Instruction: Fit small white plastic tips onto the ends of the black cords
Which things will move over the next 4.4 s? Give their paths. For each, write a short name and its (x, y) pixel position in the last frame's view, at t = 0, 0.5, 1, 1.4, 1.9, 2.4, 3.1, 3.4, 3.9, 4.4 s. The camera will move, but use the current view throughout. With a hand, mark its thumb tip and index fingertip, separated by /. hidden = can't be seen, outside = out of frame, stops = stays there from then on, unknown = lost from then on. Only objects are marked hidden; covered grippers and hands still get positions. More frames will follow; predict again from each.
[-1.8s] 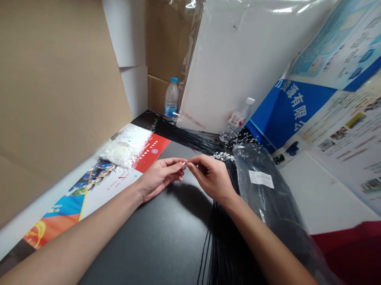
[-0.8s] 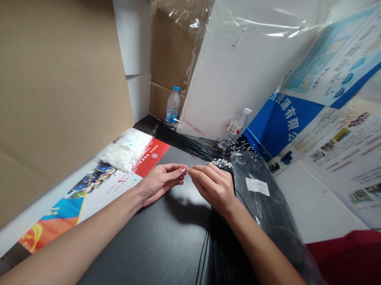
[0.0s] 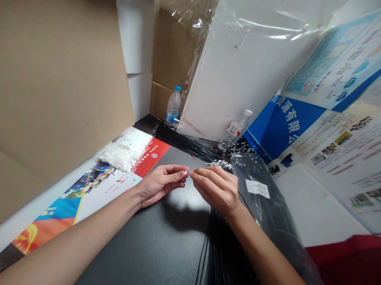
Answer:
thin black cord: (242, 197) (243, 196) (244, 197) (246, 196) (248, 195) (248, 197) (212, 183) (200, 178) (208, 177) hidden

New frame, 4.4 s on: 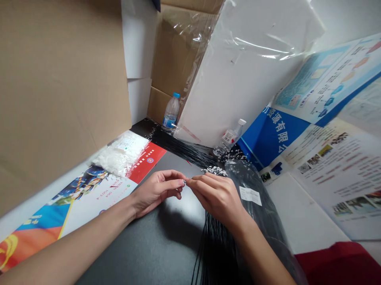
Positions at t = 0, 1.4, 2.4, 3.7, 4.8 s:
thin black cord: hidden (201, 180) (243, 208) (251, 218) (244, 220)
left hand: (188, 181)/(187, 182) (182, 180)/(179, 178) (187, 195)/(186, 195) (170, 191)/(169, 192) (193, 187)/(184, 183)
right hand: (192, 184)/(186, 185) (229, 177)/(240, 198) (187, 192)/(187, 201) (195, 190)/(194, 198) (190, 187)/(186, 194)

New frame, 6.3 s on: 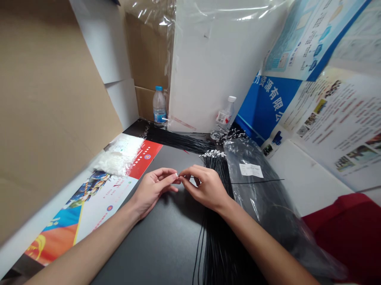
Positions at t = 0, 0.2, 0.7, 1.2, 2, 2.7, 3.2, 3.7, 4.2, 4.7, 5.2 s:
thin black cord: (233, 184) (233, 185) (234, 185) (233, 184) (231, 187) (234, 193) (235, 194) (232, 193) (233, 191) (240, 192) (243, 197)
right hand: (181, 178)/(179, 179) (181, 178)/(179, 179) (183, 181)/(182, 184) (183, 182)/(184, 186) (180, 180)/(179, 184) (180, 178)/(178, 181) (179, 178)/(178, 181) (180, 175)/(177, 177) (179, 176)/(179, 180) (182, 181)/(181, 184) (183, 177)/(182, 178)

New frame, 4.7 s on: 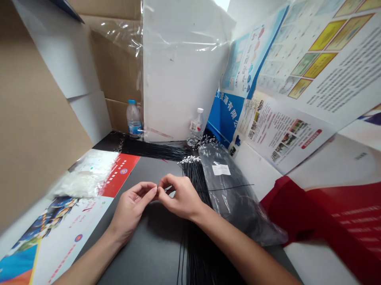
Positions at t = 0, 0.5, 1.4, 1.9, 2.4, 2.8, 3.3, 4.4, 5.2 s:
thin black cord: (209, 190) (212, 194) (191, 191) hidden hidden hidden hidden hidden hidden
left hand: (158, 188)/(156, 187) (161, 184)/(158, 182) (192, 159)/(195, 159) unknown
right hand: (159, 190)/(158, 193) (160, 186)/(159, 187) (202, 218)/(198, 211) (221, 184)/(222, 175) (163, 157)/(163, 147) (135, 152)/(134, 148) (139, 148)/(136, 149) (177, 184)/(175, 183) (151, 196)/(149, 192)

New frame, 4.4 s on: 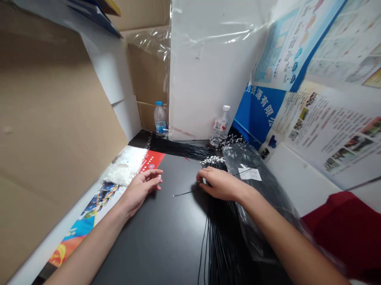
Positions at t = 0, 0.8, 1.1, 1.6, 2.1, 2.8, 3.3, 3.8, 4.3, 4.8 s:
thin black cord: (210, 184) (213, 183) (210, 181) (212, 182) (211, 186) (213, 189) (219, 194) (219, 192) stops
small white plastic tip: hidden (167, 182) (167, 183) (170, 189) (169, 188) (171, 189) stops
left hand: (165, 177)/(163, 172) (170, 183)/(170, 180) (171, 183)/(170, 181) (172, 188)/(172, 186) (172, 189)/(172, 187) (174, 191)/(173, 191) (171, 188)/(169, 191) (173, 190)/(173, 189) stops
right hand: (202, 184)/(199, 183) (176, 193)/(175, 189) (177, 190)/(178, 194) (174, 190)/(174, 193) (173, 189)/(173, 192) (174, 186)/(175, 191) (173, 190)/(171, 191) (174, 190)/(173, 193) stops

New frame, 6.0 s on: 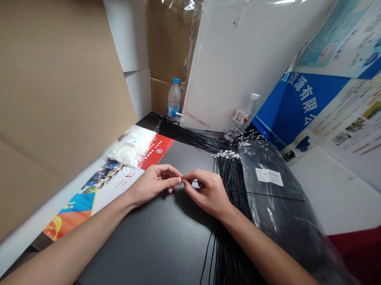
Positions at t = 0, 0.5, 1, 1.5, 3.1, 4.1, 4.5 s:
thin black cord: (243, 191) (243, 188) (243, 192) (243, 194) (220, 202) hidden hidden
small white plastic tip: (181, 180) (180, 179) (180, 179) (181, 179) (200, 153) hidden hidden
left hand: (184, 181)/(182, 179) (183, 181)/(181, 180) (183, 180)/(182, 178) (183, 180)/(182, 178) (200, 152)/(204, 153) (122, 170)/(128, 170) (122, 166)/(124, 176)
right hand: (185, 180)/(181, 183) (185, 181)/(186, 187) (185, 182)/(182, 183) (184, 180)/(185, 185) (239, 235)/(238, 254) (213, 172)/(208, 170) (172, 135)/(171, 131)

